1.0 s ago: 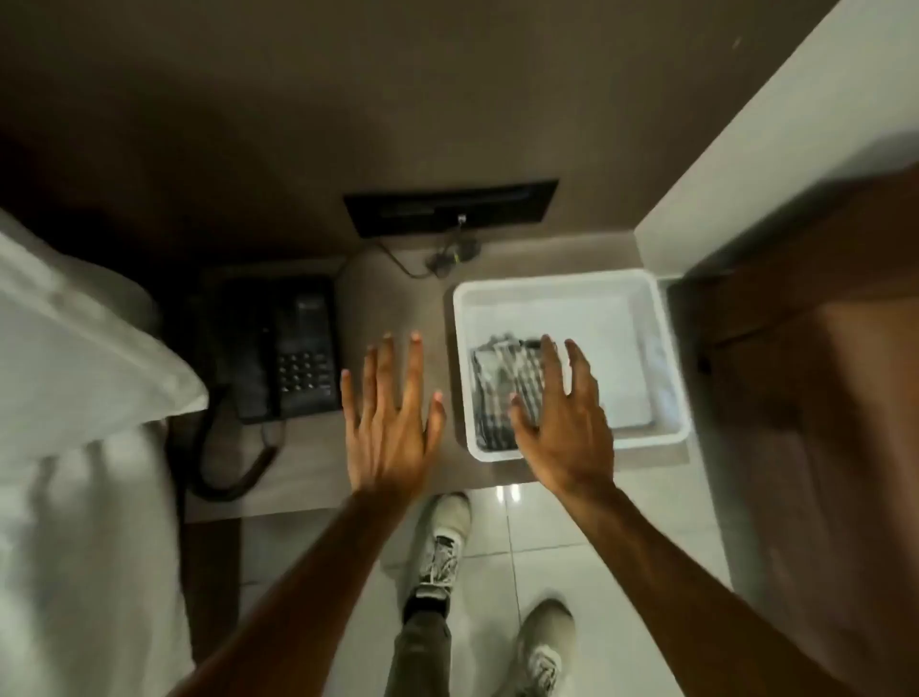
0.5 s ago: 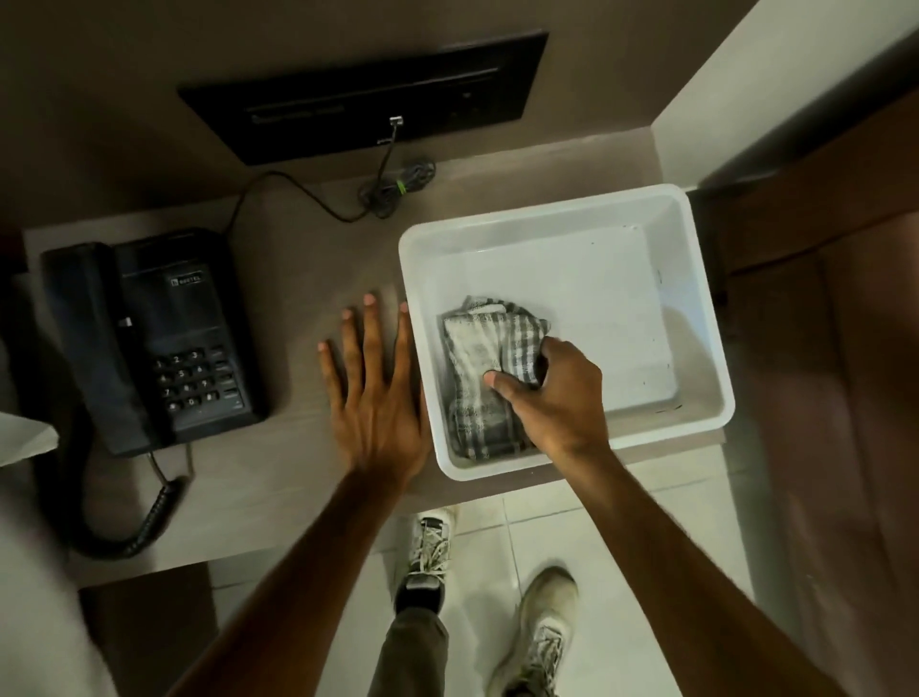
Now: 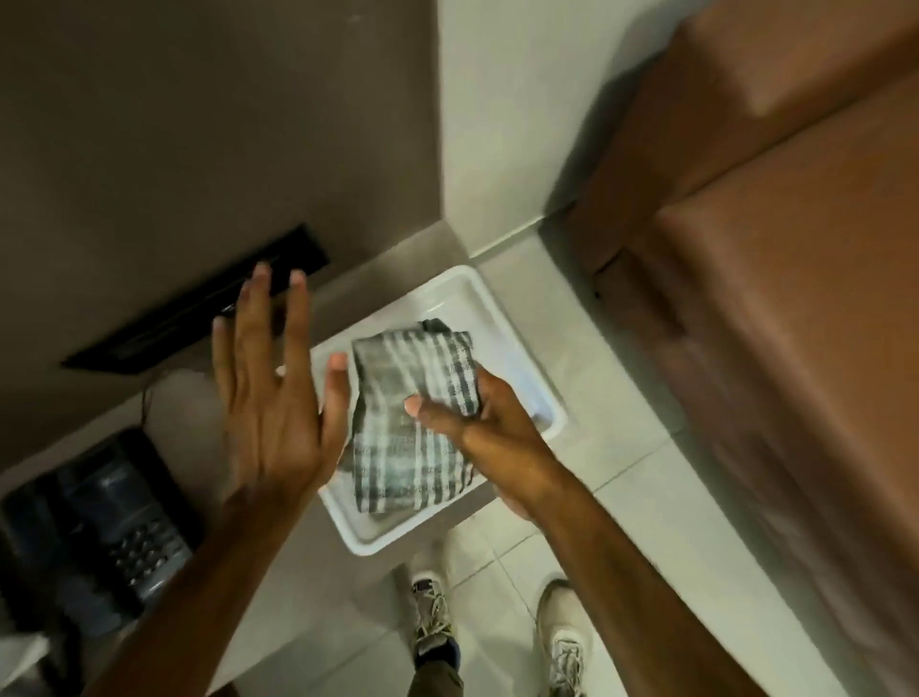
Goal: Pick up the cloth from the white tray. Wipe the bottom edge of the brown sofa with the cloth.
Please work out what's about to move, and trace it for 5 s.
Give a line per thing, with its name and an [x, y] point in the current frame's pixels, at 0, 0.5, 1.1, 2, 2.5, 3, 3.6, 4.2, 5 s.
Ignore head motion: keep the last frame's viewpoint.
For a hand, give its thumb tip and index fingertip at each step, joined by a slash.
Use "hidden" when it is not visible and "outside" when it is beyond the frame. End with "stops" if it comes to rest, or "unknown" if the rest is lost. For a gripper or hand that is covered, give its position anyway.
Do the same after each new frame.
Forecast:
grey and white checked cloth: [411, 417] [844, 574] [852, 567] [816, 595] [871, 655] outside outside [867, 607] [833, 623]
left hand: [333, 338]/[285, 268] outside outside outside outside outside outside outside outside
right hand: [408, 407]/[413, 373] [859, 575]/[891, 550] [844, 563]/[845, 568] [828, 600]/[798, 592] [870, 663]/[847, 658] outside outside [867, 601]/[849, 616] [846, 636]/[828, 627]

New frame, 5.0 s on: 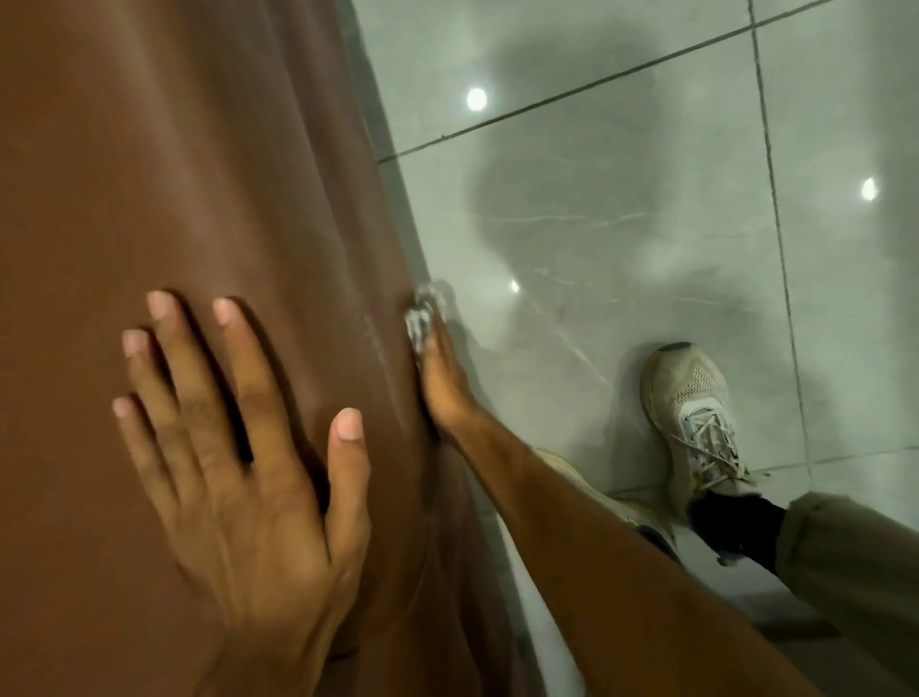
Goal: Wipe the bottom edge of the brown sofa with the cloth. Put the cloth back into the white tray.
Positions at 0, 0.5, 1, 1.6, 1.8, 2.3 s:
grey and white checked cloth: [422, 322] [456, 525] outside outside outside outside
left hand: [330, 409]/[216, 322] [119, 578]/outside outside outside outside outside

